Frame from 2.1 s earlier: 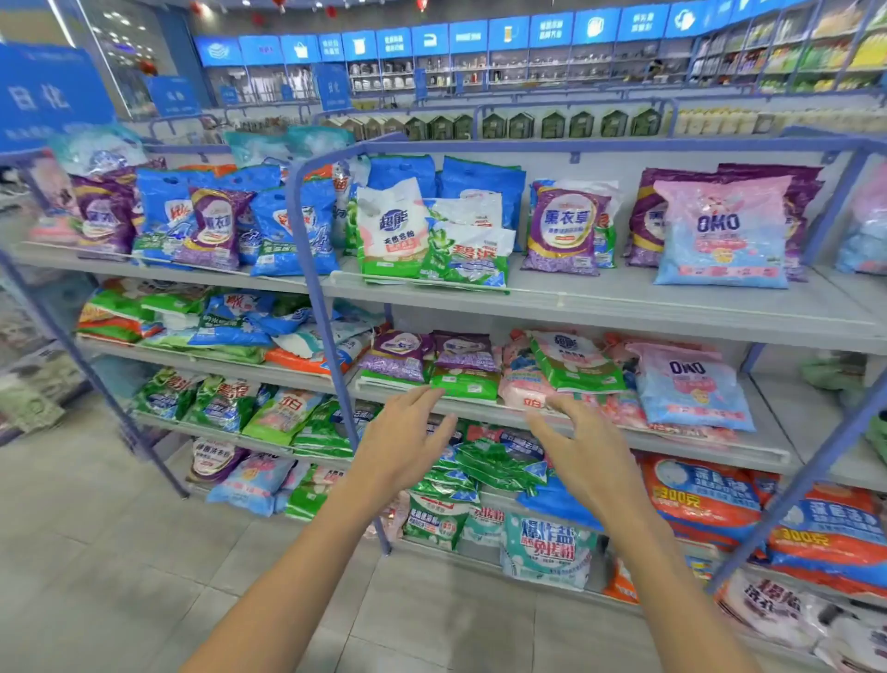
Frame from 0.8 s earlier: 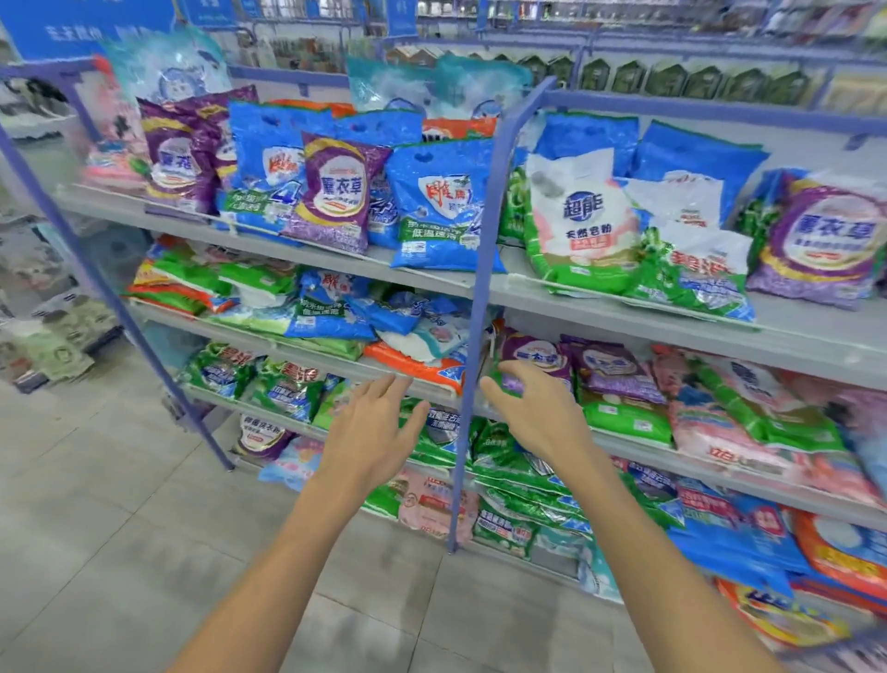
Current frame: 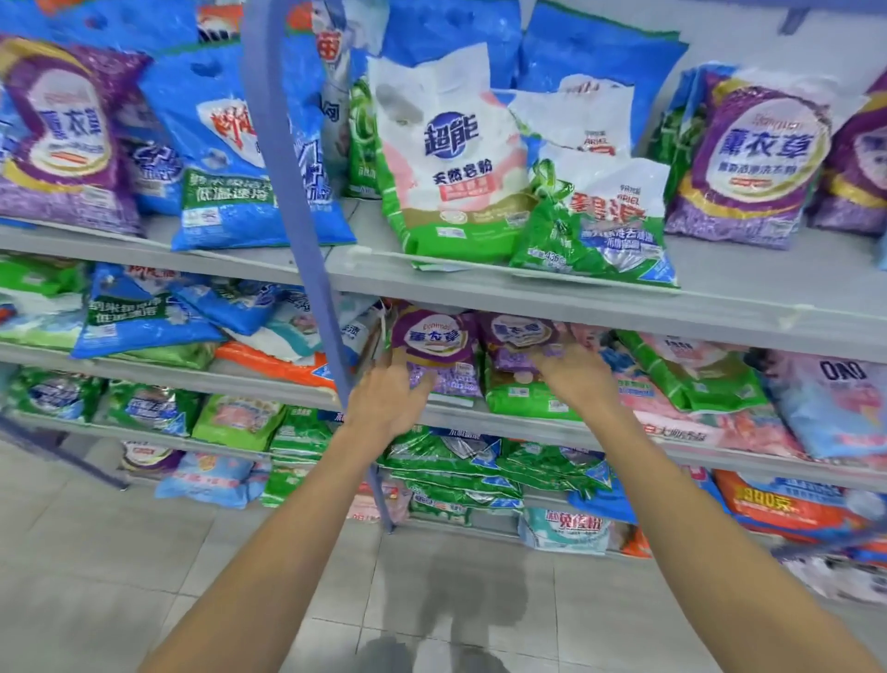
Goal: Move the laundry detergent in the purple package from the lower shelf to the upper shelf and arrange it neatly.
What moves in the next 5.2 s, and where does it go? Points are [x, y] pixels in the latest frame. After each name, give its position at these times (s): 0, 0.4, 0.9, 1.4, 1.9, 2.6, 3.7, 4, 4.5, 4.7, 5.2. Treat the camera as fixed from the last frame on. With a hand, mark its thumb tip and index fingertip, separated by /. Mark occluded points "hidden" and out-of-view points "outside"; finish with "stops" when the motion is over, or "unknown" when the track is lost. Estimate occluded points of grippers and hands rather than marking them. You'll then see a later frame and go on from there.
purple lavender detergent bag: [435, 347] [434, 348] [433, 365] [423, 393] [550, 408] outside outside [855, 227] [865, 230] stops
purple lavender detergent bag: [523, 340] [520, 338] [530, 364] [531, 401] [694, 463] outside outside outside outside stops
left hand: [432, 372]/[404, 355] [438, 358]/[418, 351] [438, 391]/[427, 356] [422, 444]/[412, 381] [557, 490]/[537, 398] outside outside outside/[868, 207] outside outside outside
right hand: [529, 349]/[554, 342] [530, 344]/[557, 348] [529, 387]/[532, 364] [527, 435]/[543, 394] [737, 518]/[684, 465] outside outside outside outside outside outside

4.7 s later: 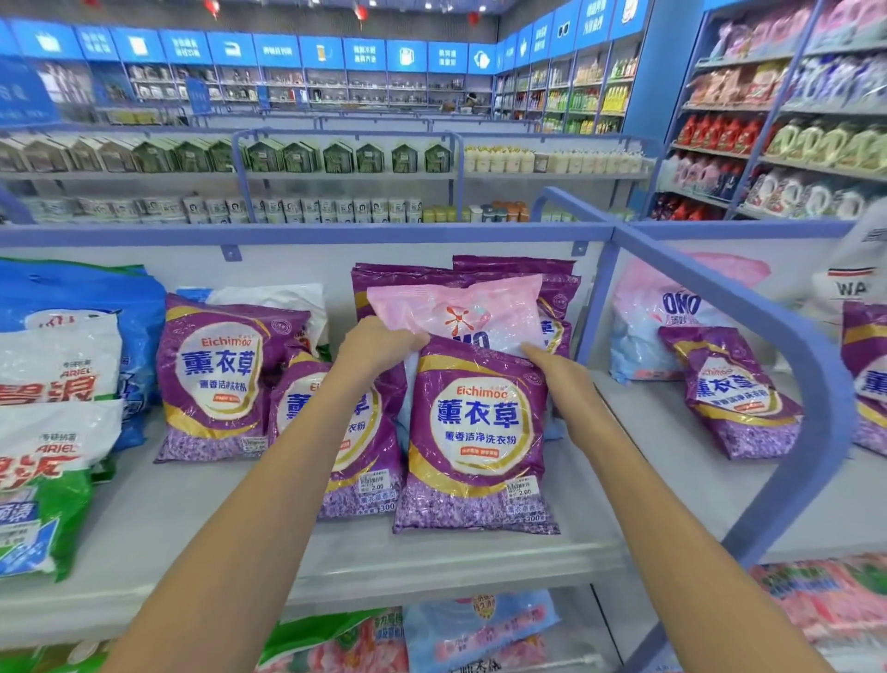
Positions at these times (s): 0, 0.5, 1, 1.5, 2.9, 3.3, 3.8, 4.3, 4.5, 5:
pink and blue OMO detergent bag: [462, 316] [479, 276] [482, 269] [590, 452] [876, 431] [797, 395] [774, 411] [748, 405] [748, 405] [708, 350]
purple lavender detergent bag: [729, 390] [729, 390] [729, 390] [729, 390] hidden hidden hidden [776, 372] [798, 361] outside
left hand: [428, 331]/[394, 342] [426, 262]/[398, 288] [423, 274]/[442, 275] [532, 567]/[534, 488] [827, 405]/[834, 450] [763, 376]/[745, 396] [727, 396]/[748, 424] [702, 394]/[730, 413] [704, 393]/[733, 407] [679, 342]/[698, 361]
right hand: [522, 343]/[518, 360] [550, 272]/[534, 284] [597, 248]/[578, 268] [681, 553]/[654, 491] outside [884, 397]/[874, 398] outside/[844, 391] [809, 411]/[805, 398] [850, 392]/[841, 363] outside

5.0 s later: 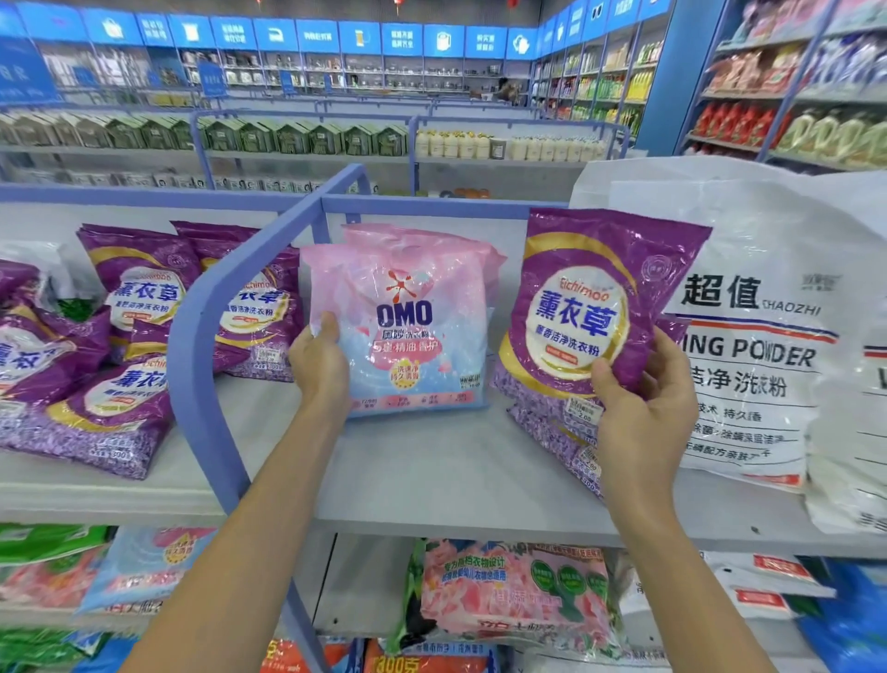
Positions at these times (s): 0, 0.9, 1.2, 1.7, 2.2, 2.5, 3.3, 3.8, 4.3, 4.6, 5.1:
pink and blue OMO detergent bag: [399, 327] [418, 283] stops
purple lavender detergent bag: [589, 312] [623, 349] [677, 364] [659, 376] [466, 357] [440, 368] [424, 393] [308, 597] outside outside [185, 351]
purple lavender detergent bag: [565, 437] [565, 437] [573, 405] [546, 384] [366, 340] [333, 329] [308, 297] hidden hidden hidden hidden
left hand: [332, 313]/[340, 333] [534, 369]/[512, 351] [554, 383]/[538, 376] [512, 382]/[514, 378] [379, 367]/[365, 352] [370, 349]/[380, 350] [390, 378]/[388, 363] [234, 580]/[241, 544] outside outside [154, 366]/[158, 338]
right hand: [594, 360]/[636, 324] [654, 404]/[688, 360] [704, 422]/[733, 381] [684, 424]/[713, 383] [498, 388]/[508, 350] [472, 387]/[484, 355] [469, 400]/[463, 395] [376, 612]/[373, 583] outside outside [203, 339]/[212, 341]

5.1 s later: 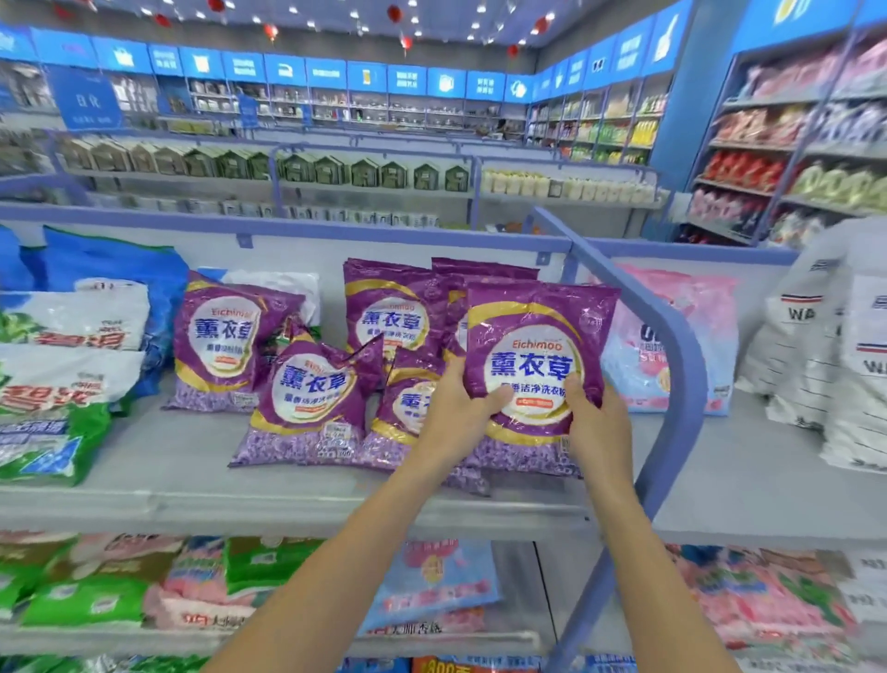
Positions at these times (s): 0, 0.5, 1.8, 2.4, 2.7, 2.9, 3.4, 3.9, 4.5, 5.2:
purple lavender detergent bag: [308, 402] [308, 402] [308, 402] [299, 418] [278, 419] [256, 391] [390, 340] [383, 366] [390, 367] [394, 359]
purple lavender detergent bag: [409, 416] [429, 408] [387, 327] [378, 336] [378, 336] [378, 336] hidden hidden hidden hidden
purple lavender detergent bag: [534, 377] [535, 359] [503, 353] [500, 357] [499, 356] [499, 358] [498, 358] [493, 365] [496, 362] [499, 347]
left hand: [513, 391]/[495, 366] [429, 389]/[395, 370] [385, 326]/[355, 291] [303, 380]/[241, 375] [275, 401]/[263, 401] [242, 360]/[241, 352] [369, 327]/[360, 319] [430, 379]/[394, 312] [447, 366]/[410, 306] [425, 430]/[422, 367]
right hand: [576, 367]/[572, 369] [573, 358]/[569, 362] [541, 346]/[542, 351] [539, 352]/[541, 356] [537, 351]/[539, 357] [536, 352]/[538, 354] [537, 351]/[540, 354] [533, 353]/[556, 356] [467, 382]/[487, 352] [469, 404]/[489, 365]

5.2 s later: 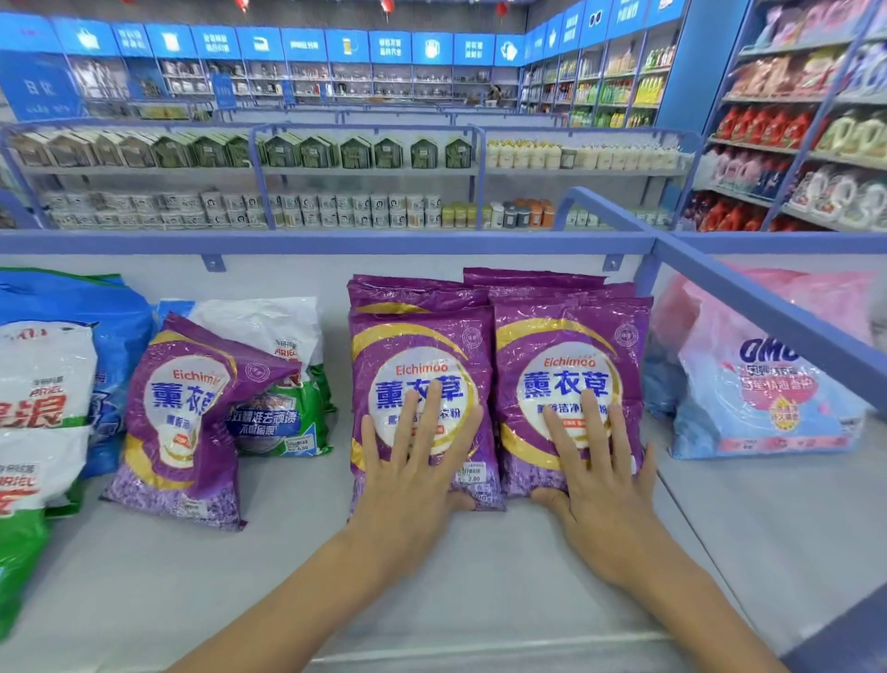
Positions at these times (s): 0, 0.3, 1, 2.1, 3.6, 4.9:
purple lavender detergent bag: [423, 407] [423, 405] [415, 425] stops
purple lavender detergent bag: [571, 395] [572, 395] [556, 412] [556, 412] [556, 412] hidden
purple lavender detergent bag: [187, 420] [187, 420] [187, 420] [148, 515] [595, 452] [581, 589]
left hand: [473, 502]/[460, 415] [474, 500]/[465, 411] [177, 486]/[175, 448] [105, 451]/[141, 432] [592, 525]/[503, 403] outside
right hand: [533, 472]/[550, 409] [528, 473]/[549, 403] [300, 493]/[317, 457] [171, 483]/[190, 466] [616, 420]/[643, 391] outside

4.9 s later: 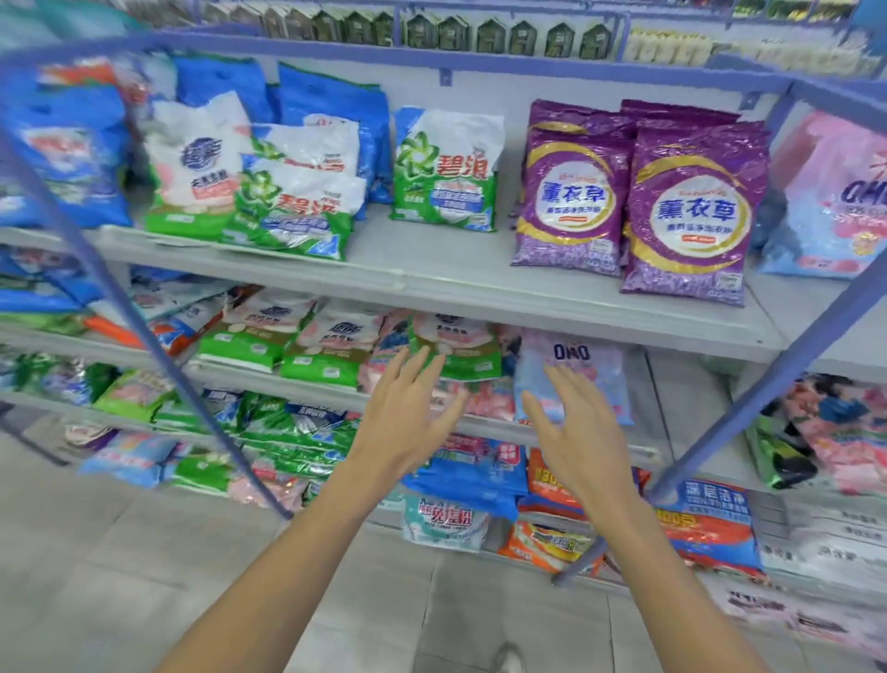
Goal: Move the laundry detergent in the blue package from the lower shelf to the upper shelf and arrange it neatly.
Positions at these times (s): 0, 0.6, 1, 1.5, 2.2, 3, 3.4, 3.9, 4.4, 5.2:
purple lavender detergent bag: hidden outside outside outside outside outside outside outside outside [251, 270]
purple lavender detergent bag: hidden outside outside outside outside outside outside outside outside [273, 371]
left hand: [463, 392]/[439, 354] [248, 424]/[220, 402] [115, 423]/[89, 401] outside outside outside outside outside outside [222, 226]/[254, 245]
right hand: [527, 398]/[549, 369] [344, 407]/[358, 372] [223, 385]/[248, 353] outside outside outside outside outside outside [264, 389]/[309, 389]

